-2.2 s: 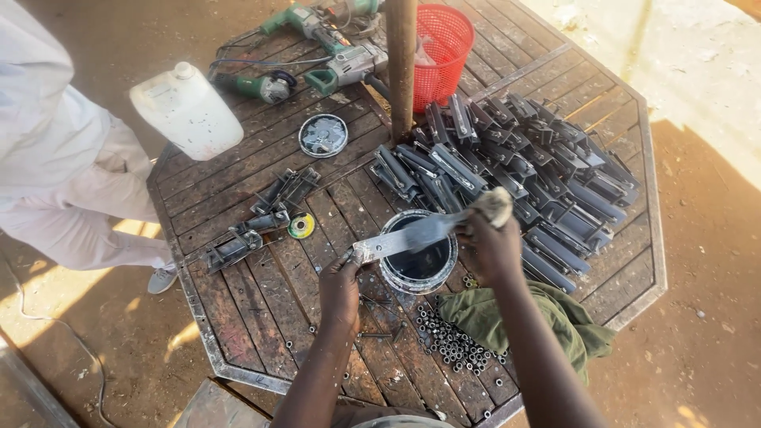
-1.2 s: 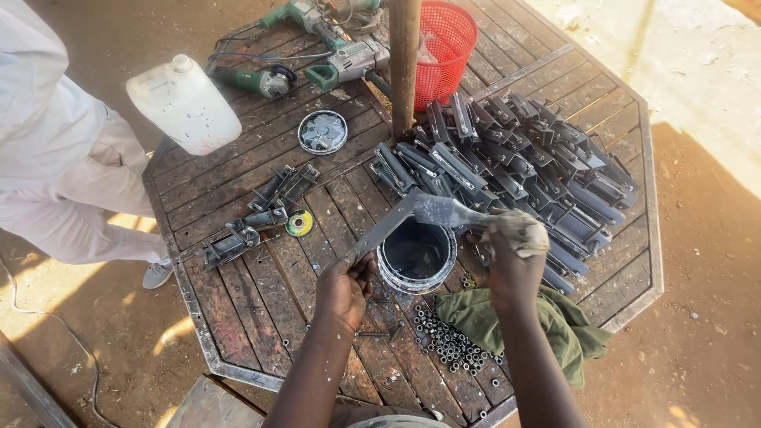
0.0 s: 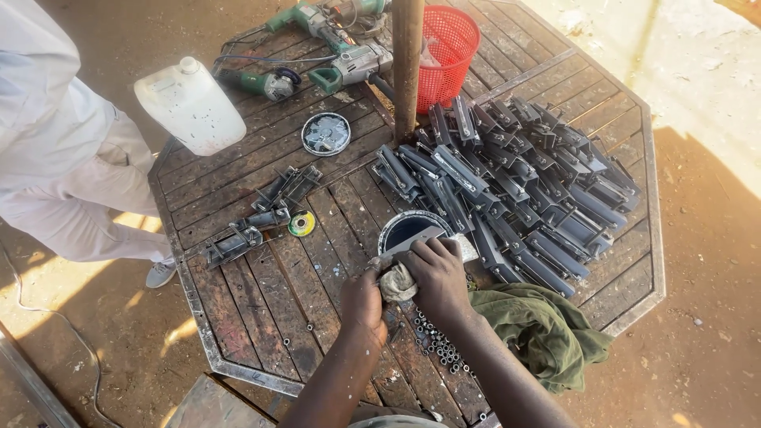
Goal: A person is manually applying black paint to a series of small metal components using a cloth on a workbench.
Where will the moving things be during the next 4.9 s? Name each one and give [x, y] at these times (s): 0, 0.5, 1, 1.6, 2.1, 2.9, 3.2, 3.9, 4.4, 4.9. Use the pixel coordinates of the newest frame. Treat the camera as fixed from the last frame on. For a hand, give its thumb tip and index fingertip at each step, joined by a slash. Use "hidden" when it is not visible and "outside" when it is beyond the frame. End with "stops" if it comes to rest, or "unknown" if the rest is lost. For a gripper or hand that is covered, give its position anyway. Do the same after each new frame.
paintbrush with cloth-wrapped handle: [430, 262] [423, 256] [433, 231] [421, 231] [460, 221] [472, 205] [462, 221] [451, 266] [510, 220] [492, 222]
metal angle bracket with two holes: [404, 247] [383, 262] [361, 282] [354, 241] [404, 235] [408, 244] [412, 248] [418, 241] [419, 251] [413, 253]
left hand: [387, 264]/[387, 270] [367, 263]/[372, 258] [331, 281]/[331, 297] [323, 263]/[329, 272] [374, 260]/[374, 267] [379, 269]/[379, 272] [383, 271]/[383, 272] [383, 270]/[381, 269] [382, 279]/[380, 276] [380, 264]/[388, 274]
right hand: [393, 262]/[401, 264] [396, 258]/[397, 255] [425, 220]/[438, 238] [421, 233]/[430, 227] [470, 215]/[468, 218] [478, 201]/[477, 208] [468, 211]/[469, 218] [451, 267]/[444, 266] [522, 212]/[514, 216] [498, 219]/[497, 217]

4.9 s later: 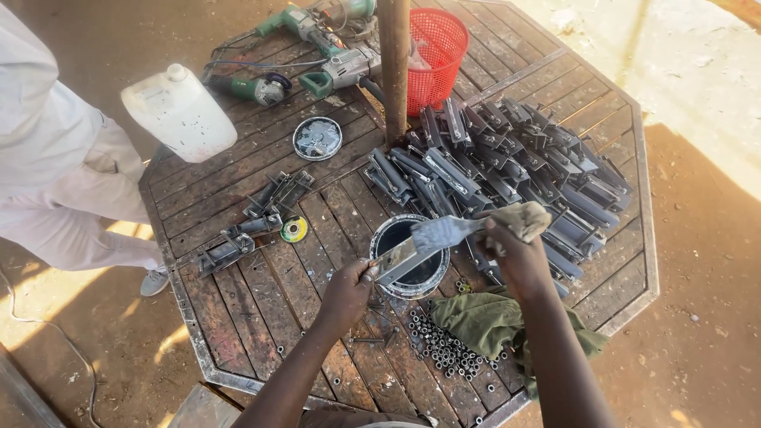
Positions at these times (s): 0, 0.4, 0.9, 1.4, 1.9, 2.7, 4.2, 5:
paintbrush with cloth-wrapped handle: [480, 226] [471, 219] [482, 217] [478, 210] [501, 205] [436, 230] [436, 277] [453, 230]
metal angle bracket with two holes: [403, 258] [401, 249] [404, 244] [400, 246] [404, 242] [404, 240] [399, 246] [400, 252]
left hand: [370, 270]/[378, 280] [360, 261]/[372, 260] [360, 257]/[371, 254] [356, 257]/[369, 257] [356, 252]/[367, 252] [365, 247]/[378, 246] [366, 263]/[365, 273] [361, 260]/[374, 258]
right hand: [486, 223]/[485, 221] [467, 221]/[469, 222] [470, 228]/[475, 221] [484, 209]/[480, 212] [497, 208]/[497, 204] [442, 222]/[437, 219] [436, 281]/[428, 270] [459, 232]/[454, 222]

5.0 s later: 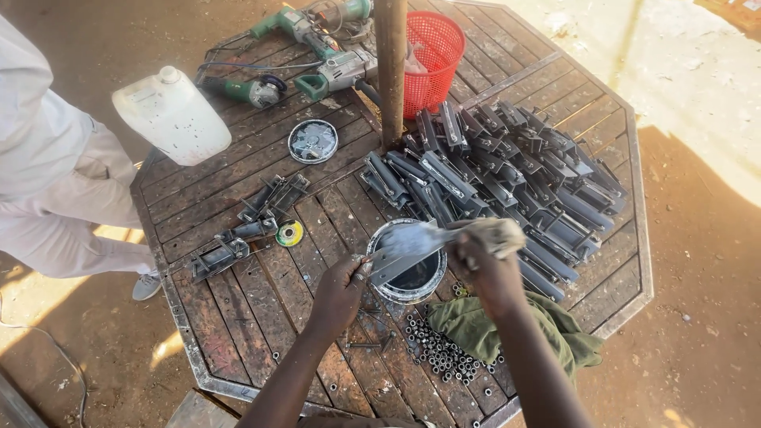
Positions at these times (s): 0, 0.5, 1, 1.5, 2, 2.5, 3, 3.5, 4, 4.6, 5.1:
paintbrush with cloth-wrapped handle: [453, 237] [513, 224] [429, 251] [423, 256] [445, 249] [419, 227] [406, 264] [402, 264] [471, 208] [452, 239] [446, 242]
metal angle bracket with two holes: [400, 258] [375, 250] [349, 252] [342, 253] [352, 247] [374, 254] [384, 248] [376, 241] [381, 244] [368, 249] [353, 233]
left hand: [360, 266]/[373, 264] [339, 269]/[348, 267] [325, 287]/[323, 291] [328, 292]/[324, 294] [338, 289]/[337, 291] [359, 287]/[355, 290] [370, 287]/[369, 287] [363, 280]/[361, 283] [361, 285]/[356, 285] [348, 292]/[340, 295] [351, 281]/[340, 293]
right hand: [459, 238]/[454, 228] [527, 223]/[519, 221] [435, 278]/[425, 251] [452, 287]/[420, 260] [454, 270]/[444, 248] [430, 229]/[418, 218] [407, 266]/[399, 257] [401, 265]/[392, 257] [474, 215]/[460, 197] [452, 253]/[444, 236] [460, 253]/[453, 235]

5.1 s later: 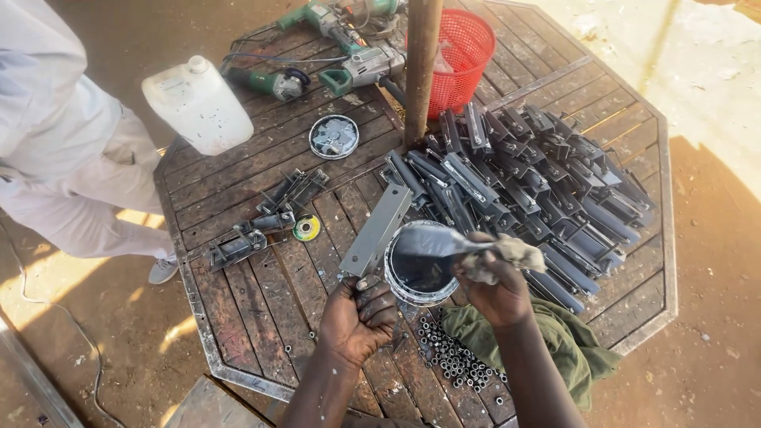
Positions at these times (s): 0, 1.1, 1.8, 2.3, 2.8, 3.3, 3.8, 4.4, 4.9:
paintbrush with cloth-wrapped handle: [471, 247] [456, 252] [452, 264] stops
metal angle bracket with two holes: [376, 232] [367, 246] [332, 280] [311, 283] [303, 269] [311, 259] [322, 246] [334, 246] [337, 245]
two-pronged metal bolt clamp: [386, 334] [386, 334] [386, 334] [363, 314] [381, 319] [384, 269] [385, 257] [377, 263] [380, 263]
left hand: [370, 280]/[359, 291] [356, 283]/[350, 293] [322, 313]/[324, 313] [308, 322]/[301, 337] [307, 313]/[300, 326] [307, 307]/[307, 317] [317, 290]/[317, 301] [327, 290]/[325, 301] [328, 291]/[328, 302]
right hand: [485, 259]/[479, 240] [455, 268]/[452, 244] [442, 338]/[446, 274] [356, 337]/[362, 338] [375, 336]/[376, 335] [387, 282]/[384, 266] [398, 264]/[392, 260] [387, 264]/[379, 261] [390, 264]/[379, 260]

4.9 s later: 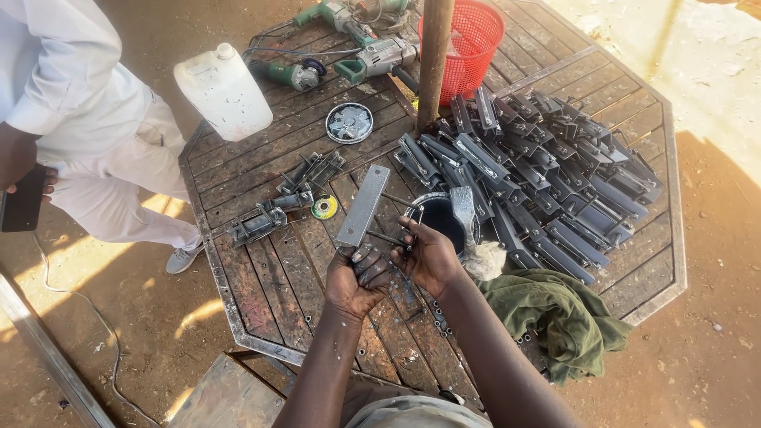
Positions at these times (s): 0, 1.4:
metal angle bracket with two holes: [363, 207] [388, 221]
left hand: [354, 250]/[354, 261] [379, 264]/[376, 278]
right hand: [413, 224]/[402, 222] [417, 223]/[418, 226]

